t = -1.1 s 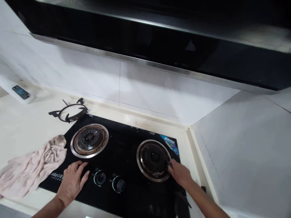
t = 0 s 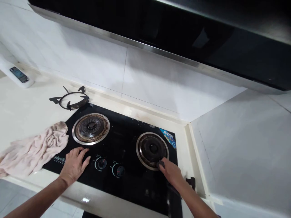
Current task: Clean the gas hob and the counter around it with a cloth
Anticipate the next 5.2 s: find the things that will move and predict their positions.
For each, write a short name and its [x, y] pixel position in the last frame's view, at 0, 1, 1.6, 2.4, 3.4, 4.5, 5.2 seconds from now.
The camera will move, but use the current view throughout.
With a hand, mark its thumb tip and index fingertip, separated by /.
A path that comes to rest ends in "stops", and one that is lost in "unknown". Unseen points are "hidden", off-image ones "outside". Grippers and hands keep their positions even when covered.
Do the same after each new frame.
small dark steel wool scrubber: [161, 163] [165, 158] [153, 164] [151, 166] [167, 157] [167, 152] [157, 137]
right hand: [161, 164]/[162, 164] [167, 160]/[166, 159] [155, 168]/[153, 168] [156, 167]/[153, 168] [170, 159]/[167, 159] [168, 154]/[166, 152] [159, 137]/[158, 137]

